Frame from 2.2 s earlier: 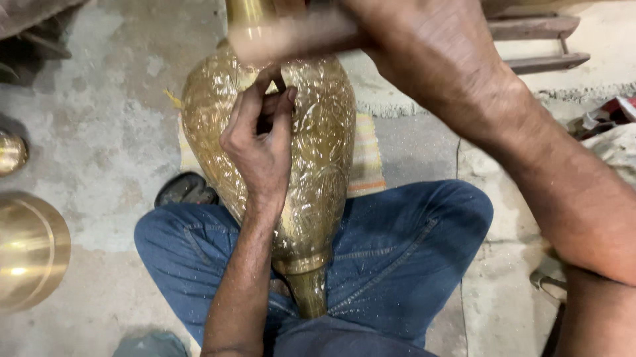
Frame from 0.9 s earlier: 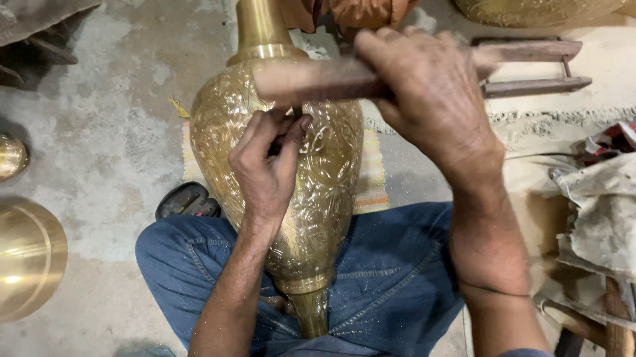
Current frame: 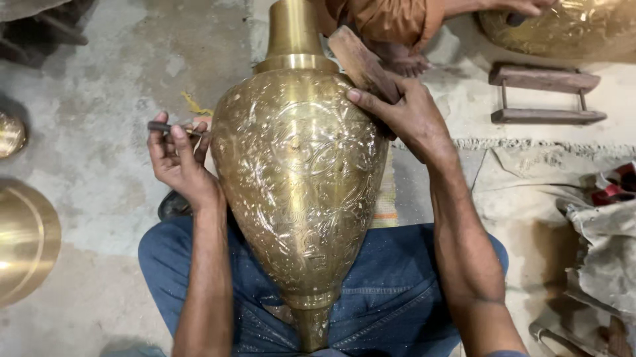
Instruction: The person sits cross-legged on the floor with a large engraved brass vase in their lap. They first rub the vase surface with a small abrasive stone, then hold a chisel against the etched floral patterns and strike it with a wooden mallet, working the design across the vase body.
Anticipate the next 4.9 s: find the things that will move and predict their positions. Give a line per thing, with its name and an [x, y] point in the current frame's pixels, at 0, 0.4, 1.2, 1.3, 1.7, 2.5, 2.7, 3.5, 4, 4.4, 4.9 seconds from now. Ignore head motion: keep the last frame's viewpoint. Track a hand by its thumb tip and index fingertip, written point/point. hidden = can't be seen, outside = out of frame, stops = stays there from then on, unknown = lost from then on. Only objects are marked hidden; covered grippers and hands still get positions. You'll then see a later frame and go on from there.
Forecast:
small dark metal chisel: [176, 130] [317, 111] [308, 116] [308, 115] [305, 112] [307, 112] stops
wooden block mallet: [378, 81] [380, 53] [403, 67] [409, 49] [404, 60] [380, 92] [378, 95] [409, 50] [412, 59] [392, 65] [390, 54]
left hand: [173, 124]/[156, 112] [311, 120]/[310, 91] [307, 127]/[306, 101] [307, 129]/[308, 101] [305, 127]/[305, 97] [306, 126]/[306, 103] [306, 125]/[307, 103] [307, 124]/[307, 96] stops
right hand: [355, 103]/[370, 84] [369, 81]/[389, 52] [392, 69]/[413, 39] [397, 65]/[422, 42] [387, 84]/[403, 65] [386, 91]/[393, 80] [381, 92]/[385, 85] [376, 79]/[390, 64] [393, 81]/[395, 81] [387, 89]/[395, 54] [391, 86]/[396, 72]

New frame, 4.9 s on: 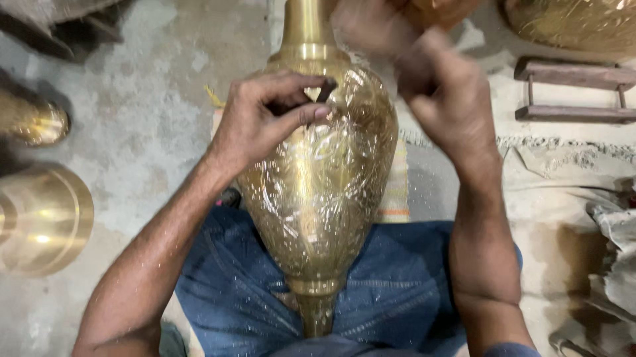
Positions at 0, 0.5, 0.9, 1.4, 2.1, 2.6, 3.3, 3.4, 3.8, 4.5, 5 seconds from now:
small dark metal chisel: [321, 100] [308, 111] [311, 113] [313, 114] [312, 112] [313, 111] [314, 112] [315, 111] [314, 115] [314, 115] [287, 107]
wooden block mallet: [402, 45] [387, 88] [393, 74] [391, 78] [382, 86] [389, 72] [389, 68] [386, 83] [375, 91] [376, 93] [393, 60]
left hand: [321, 113]/[321, 90] [311, 121]/[306, 95] [313, 126]/[311, 102] [314, 128]/[315, 101] [314, 127]/[317, 100] [314, 127]/[315, 101] [315, 127]/[317, 101] [316, 129]/[317, 103] [314, 129]/[312, 110] [313, 124]/[308, 109] [290, 113]/[282, 90]
right hand: [403, 78]/[409, 63] [388, 92]/[387, 69] [393, 76]/[404, 56] [379, 82]/[391, 74] [388, 90]/[396, 74] [385, 87]/[392, 75] [386, 88]/[395, 62] [390, 86]/[396, 65] [386, 90]/[382, 85] [380, 91]/[381, 79] [392, 76]/[403, 65]

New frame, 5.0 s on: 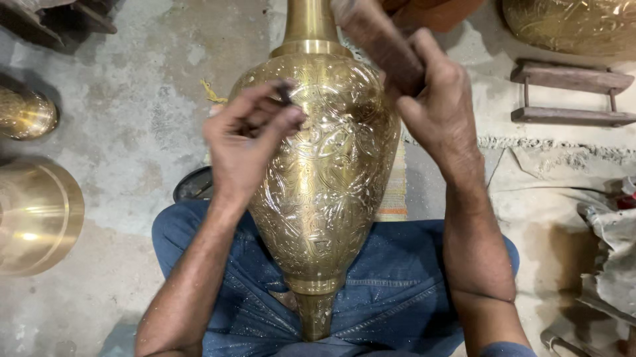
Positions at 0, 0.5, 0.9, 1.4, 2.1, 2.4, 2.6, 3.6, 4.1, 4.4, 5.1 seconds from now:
small dark metal chisel: [289, 103] [315, 106] [309, 96] [313, 91] [315, 90] [315, 91] stops
wooden block mallet: [396, 58] [396, 53] [428, 15] [406, 30] [414, 36] [407, 29] [408, 29] [405, 30] [402, 47] [400, 78] [430, 53]
left hand: [292, 109]/[284, 86] [317, 119]/[309, 92] [314, 110]/[303, 82] [318, 103]/[309, 76] stops
right hand: [394, 74]/[405, 63] [396, 61]/[407, 37] [383, 31]/[413, 31] [401, 38]/[404, 25] [402, 48]/[405, 32] [398, 48]/[402, 5] [399, 51]/[406, 35] [419, 57]/[421, 31] [406, 68]/[402, 47] [410, 76]/[407, 56] [405, 83]/[415, 44]

